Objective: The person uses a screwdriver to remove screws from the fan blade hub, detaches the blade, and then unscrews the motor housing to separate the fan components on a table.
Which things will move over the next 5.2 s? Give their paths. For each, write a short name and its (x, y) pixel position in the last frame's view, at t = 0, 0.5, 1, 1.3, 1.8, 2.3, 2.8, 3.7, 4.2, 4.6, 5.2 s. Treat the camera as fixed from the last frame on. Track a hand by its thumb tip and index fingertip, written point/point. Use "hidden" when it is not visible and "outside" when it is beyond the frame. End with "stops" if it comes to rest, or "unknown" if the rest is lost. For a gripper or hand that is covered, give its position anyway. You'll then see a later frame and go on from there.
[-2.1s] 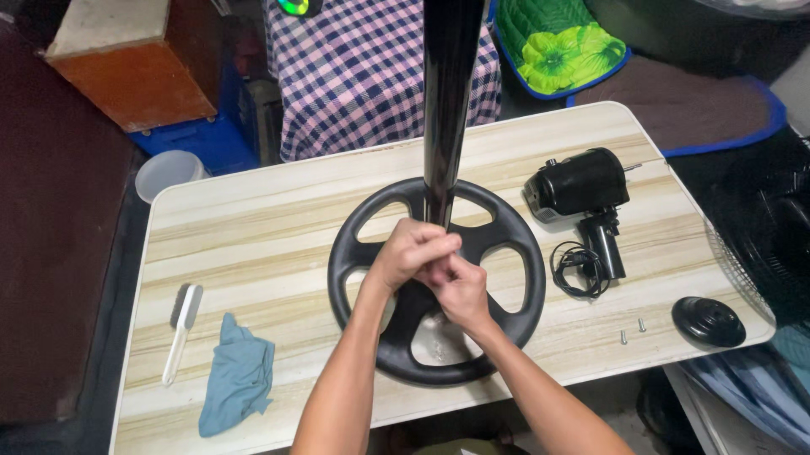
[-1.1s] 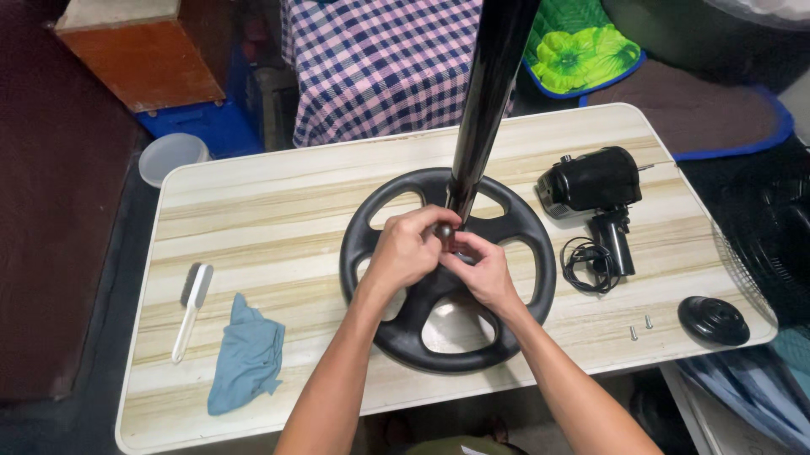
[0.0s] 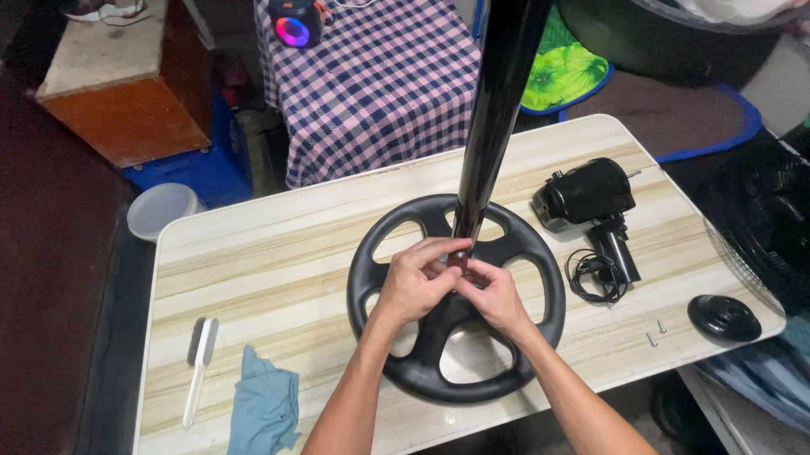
red-handled screwdriver: (458, 260) (452, 261) (441, 268) (453, 269) (446, 260) (456, 259) (449, 258) stops
left hand: (459, 269)/(469, 238) (463, 271)/(452, 238) (461, 274)/(439, 248) (461, 282)/(444, 237) (453, 275)/(440, 229) (459, 277)/(452, 236) (461, 277)/(446, 245) (465, 279)/(452, 246) (465, 270)/(439, 263) (470, 277)/(443, 264) (455, 278)/(451, 253)
right hand: (455, 281)/(450, 268) (455, 282)/(449, 261) (451, 284)/(442, 262) (451, 284)/(443, 265) (452, 279)/(446, 258) (455, 280)/(450, 261) (457, 279)/(450, 258) (461, 279)/(451, 261) (470, 290)/(466, 285) (470, 334)/(465, 341) (467, 304)/(451, 296)

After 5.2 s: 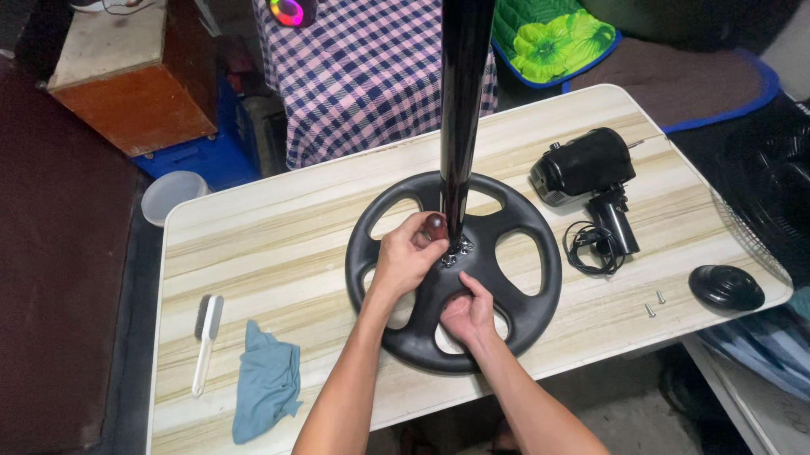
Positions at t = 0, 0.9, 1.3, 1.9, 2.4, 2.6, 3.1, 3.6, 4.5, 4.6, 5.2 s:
red-handled screwdriver: (438, 230) (405, 225) (439, 263) (446, 261) (441, 257) (441, 263) (432, 257) (406, 222) (439, 228) (444, 227) (438, 230)
left hand: (444, 245)/(441, 221) (427, 218)/(409, 220) (448, 266)/(451, 254) (453, 260)/(441, 260) (450, 257)/(439, 253) (449, 263)/(447, 251) (440, 258)/(435, 252) (421, 219)/(420, 217) (460, 235)/(447, 216) (451, 238)/(446, 216) (448, 240)/(438, 218)
right hand: (461, 273)/(446, 266) (460, 272)/(449, 267) (460, 275)/(449, 270) (462, 274)/(449, 271) (462, 275)/(447, 271) (461, 274)/(449, 268) (460, 273)/(449, 270) (461, 276)/(453, 273) (459, 275)/(449, 272) (460, 274)/(451, 269) (472, 261)/(445, 262)

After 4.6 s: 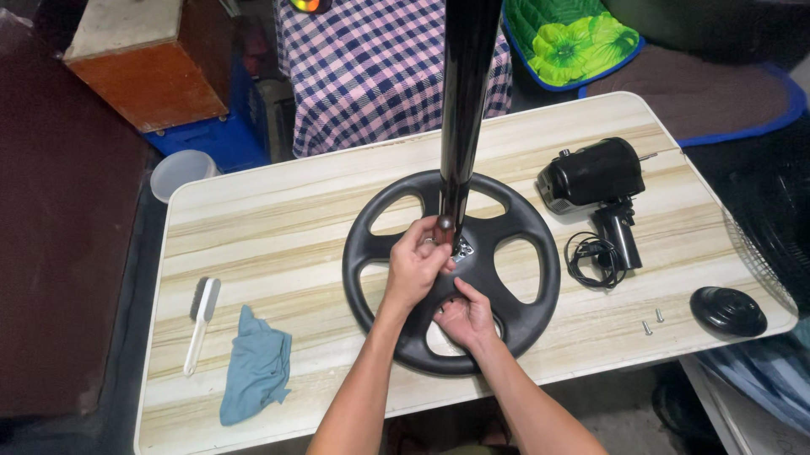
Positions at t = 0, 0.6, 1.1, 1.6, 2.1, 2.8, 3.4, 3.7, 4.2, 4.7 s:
red-handled screwdriver: (444, 233) (438, 235) (440, 233) (441, 236) (430, 239) (438, 264) (428, 254) (420, 260) (445, 269) (535, 287)
small silver screw: hidden hidden hidden hidden hidden hidden hidden hidden (475, 277) (650, 316)
left hand: (450, 245)/(447, 222) (447, 246)/(439, 223) (446, 247)/(439, 220) (455, 249)/(441, 229) (451, 248)/(425, 241) (441, 266)/(446, 257) (437, 260)/(428, 256) (436, 263)/(427, 269) (462, 278)/(449, 278) (553, 300)/(537, 290)
right hand: (458, 279)/(449, 274) (471, 268)/(444, 266) (461, 269)/(446, 265) (462, 269)/(447, 264) (463, 268)/(446, 265) (464, 271)/(446, 269) (473, 275)/(446, 278) (450, 294)/(456, 306) (479, 282)/(485, 279) (646, 322)/(653, 322)

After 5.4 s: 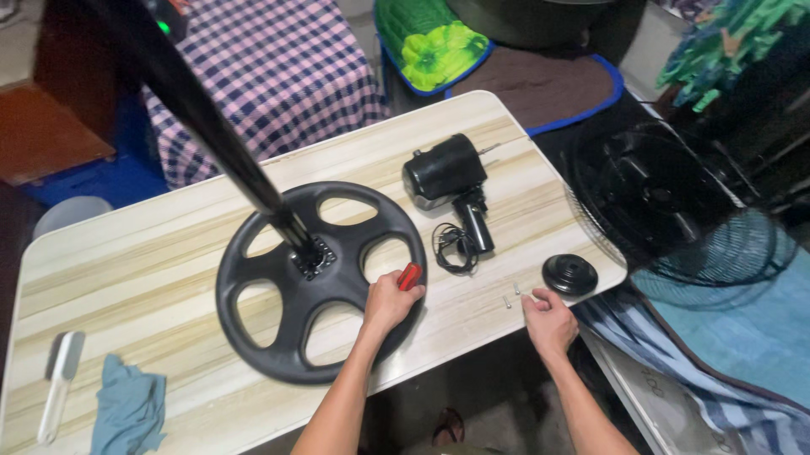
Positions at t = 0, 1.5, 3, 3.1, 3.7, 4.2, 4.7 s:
red-handled screwdriver: (408, 279) (268, 283) (311, 334) (297, 317) (277, 248) (295, 249) (289, 246)
black round fan base with pole: (316, 270) (321, 275) (331, 269) stops
small silver screw: (526, 296) (531, 311) stops
left hand: (422, 287)/(409, 278) (276, 290)/(263, 257) (322, 337)/(305, 334) (310, 314)/(298, 308) (294, 240)/(287, 239) (301, 243)/(293, 240) (287, 246)/(276, 228)
right hand: (525, 298)/(536, 293) (288, 334)/(339, 317) (386, 307)/(376, 259) (381, 302)/(378, 254) (325, 281)/(329, 269) stops

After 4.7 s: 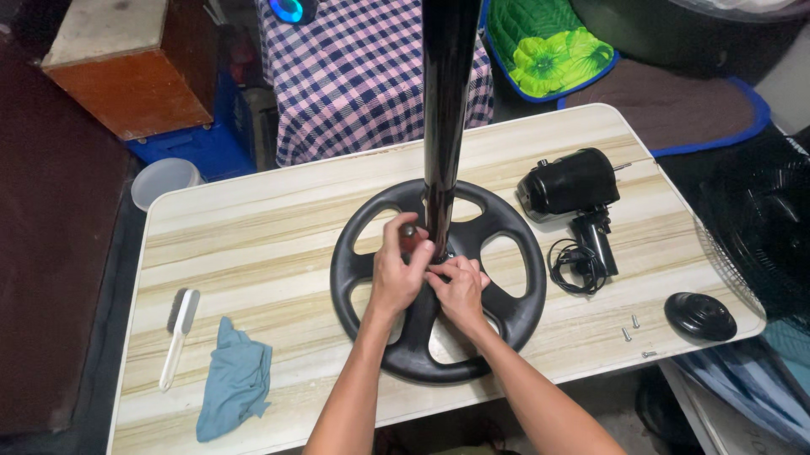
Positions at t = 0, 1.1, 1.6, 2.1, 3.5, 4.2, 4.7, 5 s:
red-handled screwdriver: (411, 240) (423, 245) (431, 243) (427, 242) (409, 242) (423, 242) (417, 243) (415, 237)
left hand: (425, 242)/(415, 222) (440, 249)/(425, 221) (435, 253)/(428, 221) (432, 256)/(423, 223) (416, 257)/(416, 226) (429, 254)/(421, 226) (428, 254)/(421, 230) (423, 257)/(417, 227)
right hand: (427, 277)/(432, 271) (429, 267)/(429, 247) (432, 265)/(430, 244) (433, 262)/(430, 243) (450, 280)/(433, 274) stops

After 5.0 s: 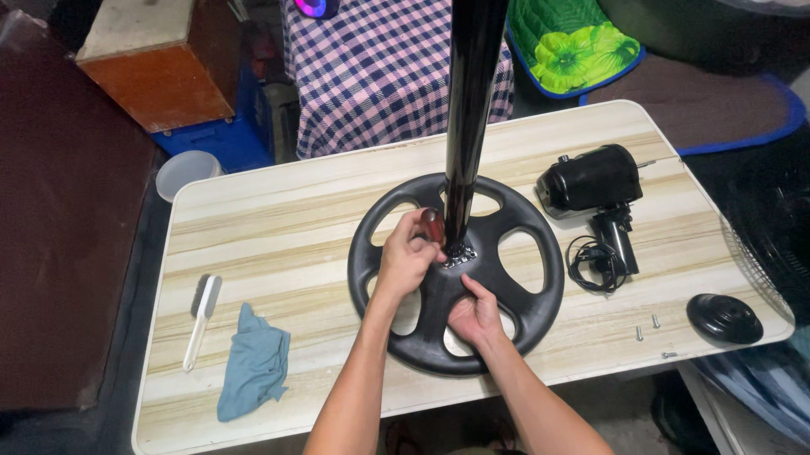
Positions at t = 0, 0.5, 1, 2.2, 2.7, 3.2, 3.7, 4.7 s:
red-handled screwdriver: (433, 227) (428, 226) (412, 241) (440, 263) (438, 262) (434, 257) (433, 254) (415, 255)
left hand: (441, 247)/(435, 218) (442, 244)/(434, 223) (440, 233)/(425, 237) (447, 264)/(440, 253) (448, 266)/(437, 256) (448, 266)/(436, 254) (450, 267)/(438, 258) (435, 255)/(431, 257)

